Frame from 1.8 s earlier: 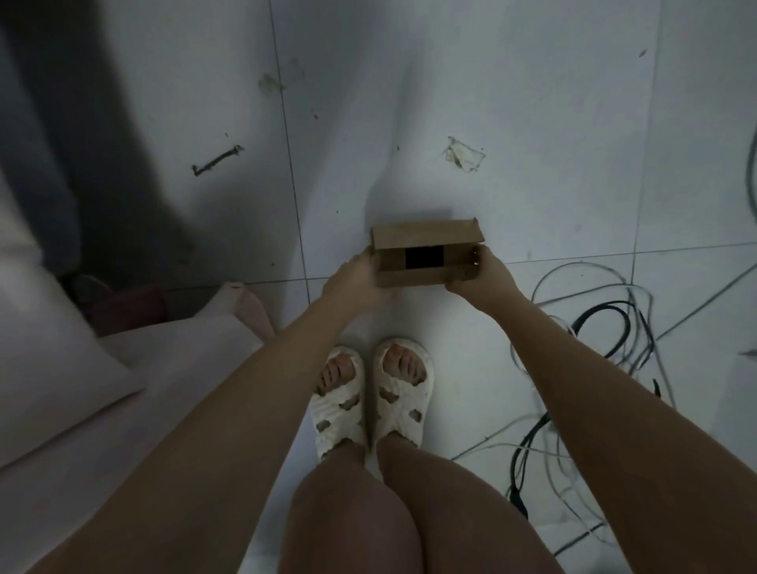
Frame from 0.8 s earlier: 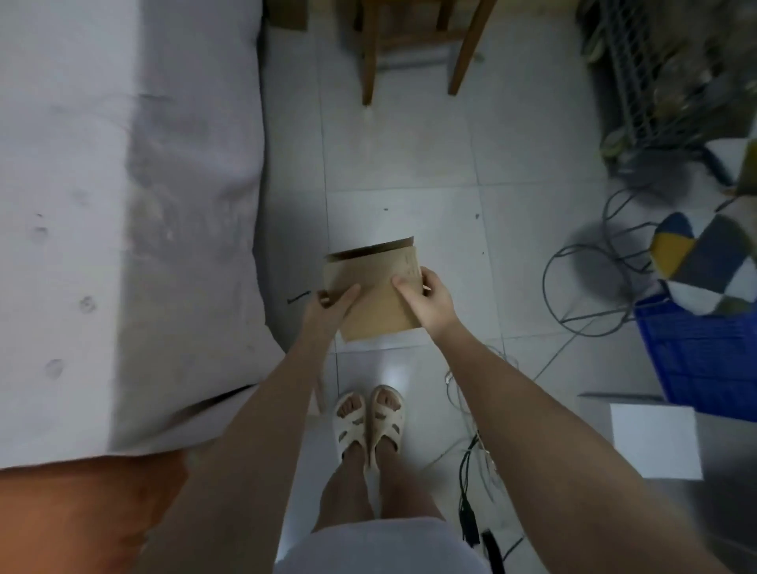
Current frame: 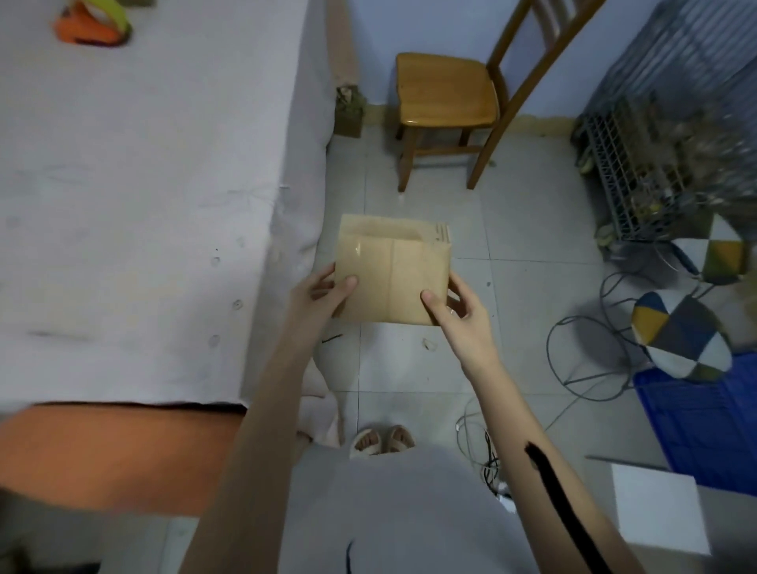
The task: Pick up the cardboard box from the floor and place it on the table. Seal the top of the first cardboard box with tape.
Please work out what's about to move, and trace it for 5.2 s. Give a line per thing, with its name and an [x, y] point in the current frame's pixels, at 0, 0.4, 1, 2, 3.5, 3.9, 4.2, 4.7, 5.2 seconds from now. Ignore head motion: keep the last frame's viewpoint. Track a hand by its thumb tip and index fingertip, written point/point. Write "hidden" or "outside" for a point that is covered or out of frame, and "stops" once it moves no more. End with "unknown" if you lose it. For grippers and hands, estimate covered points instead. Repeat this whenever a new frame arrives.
brown cardboard box: [393, 271] [391, 222] [416, 94] outside outside outside outside outside outside
left hand: [353, 276]/[344, 260] [363, 236]/[349, 210] [396, 97]/[378, 83] outside outside outside outside outside outside
right hand: [423, 292]/[440, 264] [422, 238]/[437, 213] [443, 102]/[452, 86] outside outside outside outside outside outside

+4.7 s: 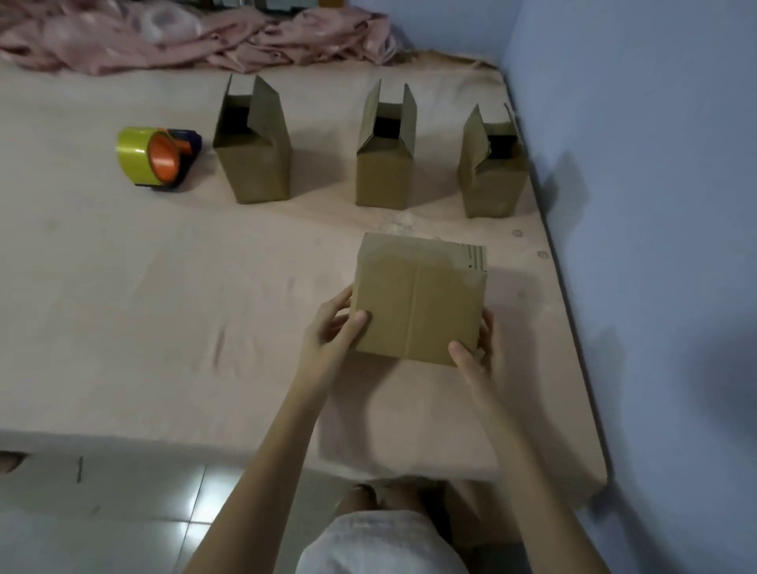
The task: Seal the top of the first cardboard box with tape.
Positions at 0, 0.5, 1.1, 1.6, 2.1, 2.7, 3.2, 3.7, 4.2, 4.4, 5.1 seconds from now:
brown cardboard box: [419, 298] [414, 315] [411, 366] [421, 368] [393, 388] [382, 380] [344, 373] [178, 335] [114, 322] [116, 318] [121, 318]
orange and blue tape dispenser with yellow roll: [157, 157] [157, 157] [157, 157] [157, 157] [157, 157] [157, 157] [157, 157] [157, 157] [157, 157] [157, 155] [132, 150]
left hand: [364, 311]/[360, 285] [356, 342]/[362, 313] [351, 406]/[349, 370] [350, 412]/[351, 381] [323, 385]/[301, 336] [320, 354]/[343, 338] [318, 386]/[300, 347] [137, 341]/[118, 312] [81, 327]/[52, 303] [86, 328]/[53, 302] [79, 321]/[52, 297]
right hand: [448, 342]/[469, 302] [449, 358]/[467, 325] [430, 428]/[463, 371] [521, 379]/[506, 355] [451, 369]/[465, 345] [441, 368]/[425, 350] [401, 351]/[376, 344] [223, 290]/[194, 296] [142, 189]/[157, 170] [141, 191]/[153, 174] [134, 184]/[128, 167]

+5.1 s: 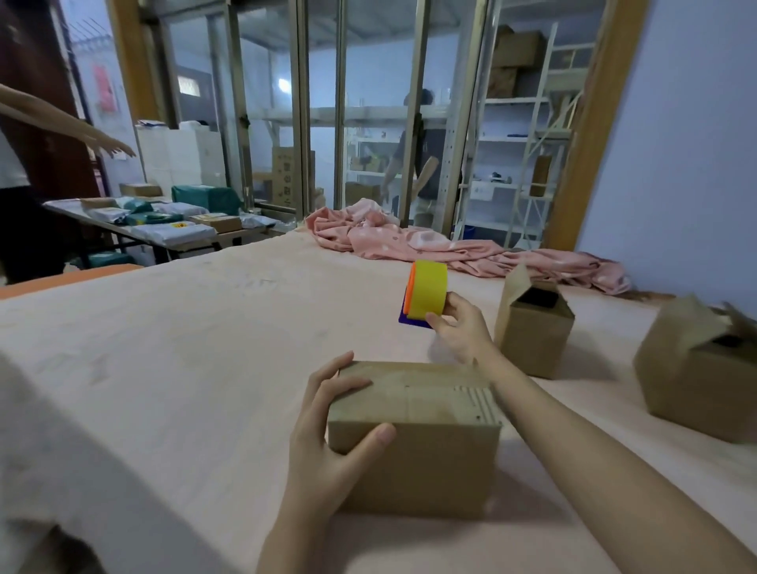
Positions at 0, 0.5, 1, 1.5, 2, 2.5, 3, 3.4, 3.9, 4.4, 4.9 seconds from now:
brown cardboard box: [416, 438] [515, 488] outside outside outside outside outside outside outside outside hidden
orange and blue tape dispenser with yellow roll: [423, 293] [659, 334] outside outside outside outside outside outside outside outside outside
left hand: [389, 420]/[372, 382] [502, 474]/[466, 421] outside outside outside outside outside outside outside outside outside
right hand: [428, 316]/[427, 302] [707, 402]/[725, 353] unknown

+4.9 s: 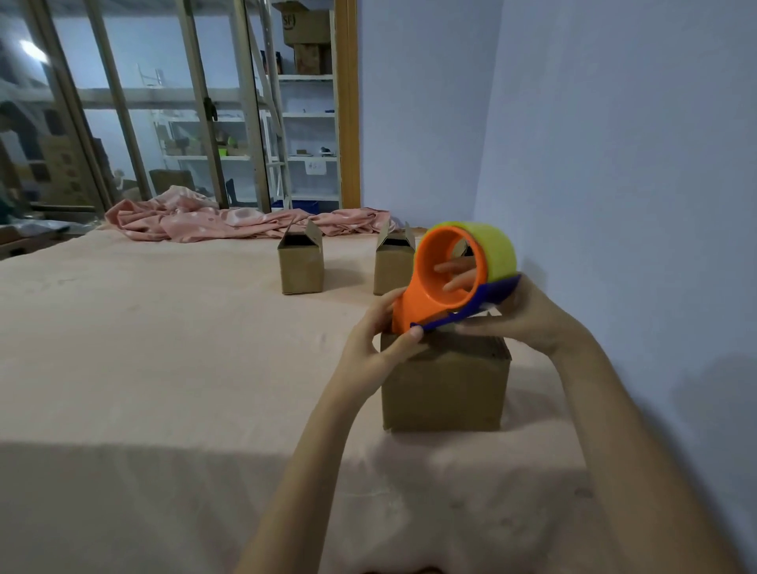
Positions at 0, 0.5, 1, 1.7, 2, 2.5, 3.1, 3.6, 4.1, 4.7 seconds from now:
orange and blue tape dispenser with yellow roll: [457, 278] [506, 246] [465, 279] [460, 286] [459, 286] [456, 288] [458, 281] [511, 260] [502, 298] [493, 301]
left hand: [422, 328]/[413, 287] [419, 330]/[389, 293] [417, 330]/[398, 315] [385, 305]/[404, 314] [381, 300]/[401, 317] [382, 308]/[398, 329] [383, 309]/[399, 335] [373, 304]/[399, 319] [369, 312]/[385, 330] [373, 307]/[385, 331]
right hand: [453, 325]/[444, 282] [544, 213]/[532, 217] [476, 240]/[487, 250] [452, 264]/[478, 259] [452, 263]/[484, 262] [456, 257]/[480, 262] [457, 246]/[486, 250] [509, 224]/[531, 224] [498, 263]/[528, 265] [470, 279]/[492, 271]

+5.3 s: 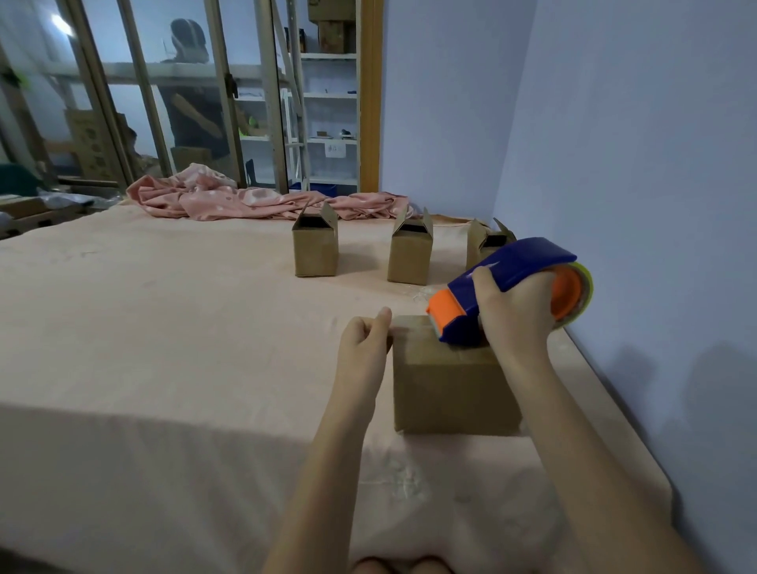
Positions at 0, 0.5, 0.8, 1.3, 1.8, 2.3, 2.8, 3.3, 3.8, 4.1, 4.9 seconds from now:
brown cardboard box: [457, 376] [457, 376] [457, 376] [457, 376] [451, 377] [405, 366] [408, 368] [419, 366] [427, 367] [430, 367] [381, 362]
orange and blue tape dispenser with yellow roll: [511, 290] [511, 293] [507, 288] [510, 292] [510, 296] [459, 288] [461, 284] [488, 275] [515, 285] [509, 275] [465, 287]
left hand: [385, 307]/[388, 332] [375, 304]/[383, 336] [376, 326]/[385, 359] [372, 354]/[379, 355] [410, 349]/[389, 322] [359, 330]/[348, 296] [394, 332]/[381, 303] [408, 338]/[392, 308] [413, 338]/[397, 310] [442, 333]/[423, 296] [413, 357]/[385, 304]
right hand: [477, 270]/[512, 257] [469, 279]/[514, 258] [462, 279]/[505, 252] [466, 281]/[512, 257] [471, 282]/[517, 264] [431, 268]/[463, 263] [431, 265]/[456, 260] [461, 254]/[473, 250] [480, 268]/[516, 255] [462, 261]/[503, 242] [435, 268]/[468, 257]

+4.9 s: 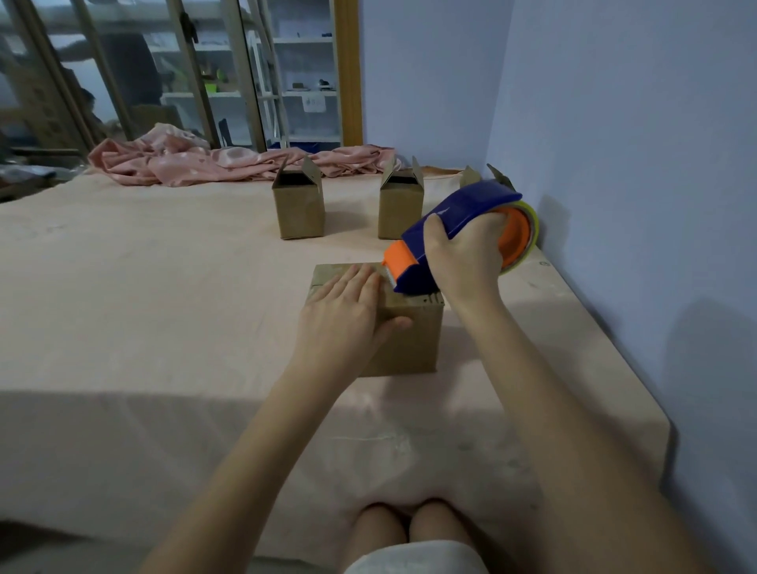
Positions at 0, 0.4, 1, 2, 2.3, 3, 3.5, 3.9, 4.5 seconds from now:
brown cardboard box: [376, 320] [384, 320] [388, 319] stops
orange and blue tape dispenser with yellow roll: [462, 236] [472, 235] [537, 231] [533, 245] [537, 241] [546, 229] [557, 239] [543, 248] [528, 216]
left hand: [410, 313]/[378, 260] [417, 313]/[384, 255] [424, 314]/[396, 254] [467, 308]/[433, 253] [466, 310]/[435, 249] [468, 307]/[437, 246] [466, 307]/[439, 249] [469, 308]/[445, 250] [468, 308]/[442, 254]
right hand: [429, 217]/[465, 202] [454, 211]/[468, 211] [515, 206]/[546, 193] [504, 227]/[549, 213] [525, 215]/[537, 214] [523, 200]/[553, 190] [542, 210]/[560, 211] [512, 231]/[535, 220] [488, 208]/[519, 187]

